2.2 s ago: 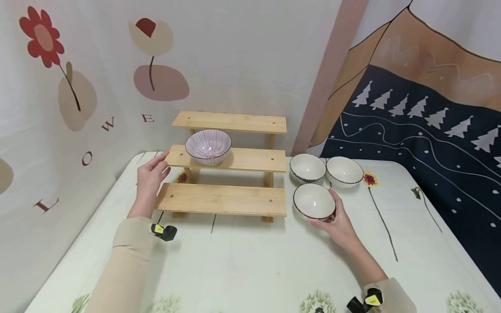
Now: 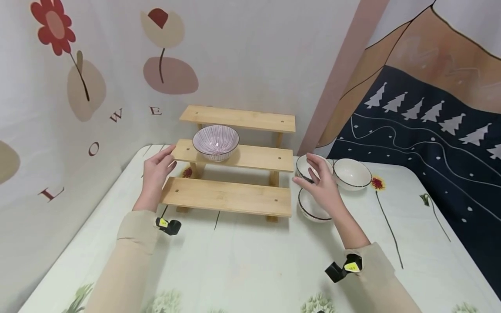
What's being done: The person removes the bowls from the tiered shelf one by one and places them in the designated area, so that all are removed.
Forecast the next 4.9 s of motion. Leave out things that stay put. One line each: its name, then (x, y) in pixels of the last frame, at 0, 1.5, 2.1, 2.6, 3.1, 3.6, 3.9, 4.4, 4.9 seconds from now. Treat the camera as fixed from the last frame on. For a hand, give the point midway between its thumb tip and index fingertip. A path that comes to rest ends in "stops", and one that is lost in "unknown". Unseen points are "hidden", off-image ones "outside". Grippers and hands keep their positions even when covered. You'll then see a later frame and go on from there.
purple striped bowl: (216, 143) (216, 143) (216, 143) (215, 143) (220, 144) (235, 149) (246, 154) (273, 157) (304, 161)
right hand: (295, 166) (233, 145) (220, 139) (213, 138) (218, 142) (233, 148) (245, 153) (273, 157) (304, 162)

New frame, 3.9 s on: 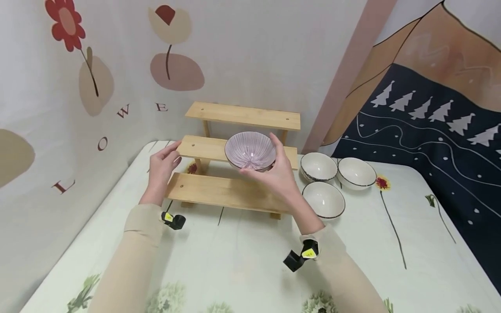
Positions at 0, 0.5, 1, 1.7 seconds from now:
purple striped bowl: (250, 151) (277, 154) (308, 159) (350, 172)
right hand: (250, 150) (277, 154) (308, 160) (352, 173)

